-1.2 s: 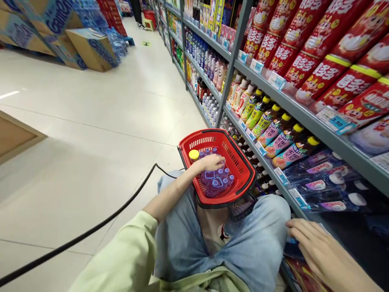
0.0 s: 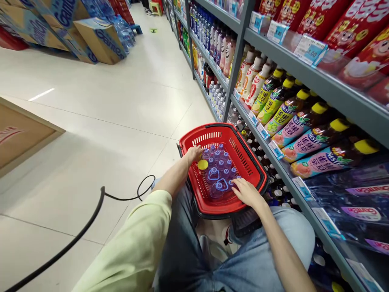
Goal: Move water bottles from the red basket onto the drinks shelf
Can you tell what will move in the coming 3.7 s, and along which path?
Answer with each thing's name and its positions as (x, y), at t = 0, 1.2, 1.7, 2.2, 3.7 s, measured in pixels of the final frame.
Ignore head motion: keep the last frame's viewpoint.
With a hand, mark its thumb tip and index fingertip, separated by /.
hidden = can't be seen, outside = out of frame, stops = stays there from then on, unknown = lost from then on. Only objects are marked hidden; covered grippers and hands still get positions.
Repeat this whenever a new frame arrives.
small red can with yellow lid: hidden (244, 169) (262, 172) (261, 170) (248, 170)
left hand: (200, 159)/(203, 151) (246, 178)/(251, 157) (258, 180)/(264, 157) (257, 179)/(265, 163) (243, 179)/(249, 158)
right hand: (233, 187)/(231, 183) (241, 178)/(245, 161) unknown

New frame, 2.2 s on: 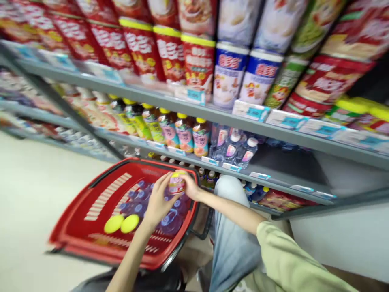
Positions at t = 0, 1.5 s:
small red can with yellow lid: (177, 182) (168, 192)
left hand: (180, 192)/(173, 175) (171, 203)/(163, 181)
right hand: (179, 176)/(178, 174) (172, 184)/(172, 178)

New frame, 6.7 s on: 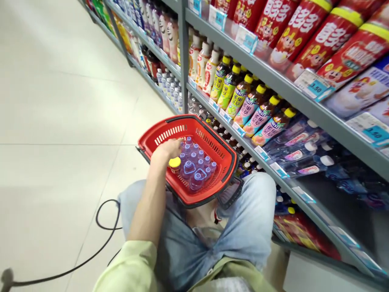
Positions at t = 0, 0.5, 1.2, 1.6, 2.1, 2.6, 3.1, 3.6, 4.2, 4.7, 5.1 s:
large clear water bottle with blue handle: (188, 170) (188, 170) (188, 170) (188, 170) (188, 170) (188, 170) (188, 170) (189, 170) (189, 169) (195, 159) (228, 132)
left hand: (180, 147)/(181, 143) (167, 144)/(167, 140) (178, 148)/(178, 143) (182, 149)/(182, 142) (182, 147)/(180, 143) (184, 149)/(183, 143) (184, 147)/(183, 143) unknown

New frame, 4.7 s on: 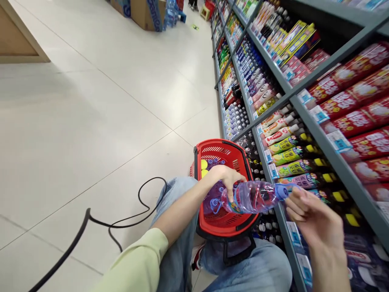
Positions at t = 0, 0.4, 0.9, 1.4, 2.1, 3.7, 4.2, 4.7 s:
large clear water bottle with blue handle: (255, 197) (330, 211) (336, 202) (338, 202) (320, 226) hidden outside outside
left hand: (229, 206)/(247, 189) (265, 235)/(284, 185) (257, 186)/(284, 210) (279, 217)/(286, 190) (264, 217)/(276, 244) (258, 224)/(268, 231) (249, 220)/(252, 221) (253, 220)/(253, 221)
right hand: (298, 197)/(304, 203) outside outside outside outside/(371, 221) unknown

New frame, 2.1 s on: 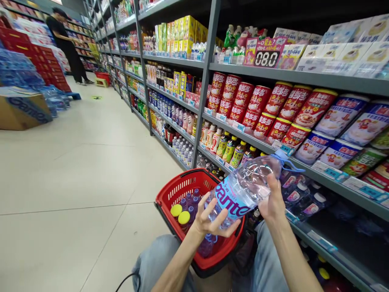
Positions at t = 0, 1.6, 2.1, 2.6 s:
large clear water bottle with blue handle: (244, 191) hidden outside outside
left hand: (228, 213)/(239, 225) (238, 219)/(248, 217) (233, 222)/(238, 221) (235, 220)/(239, 220)

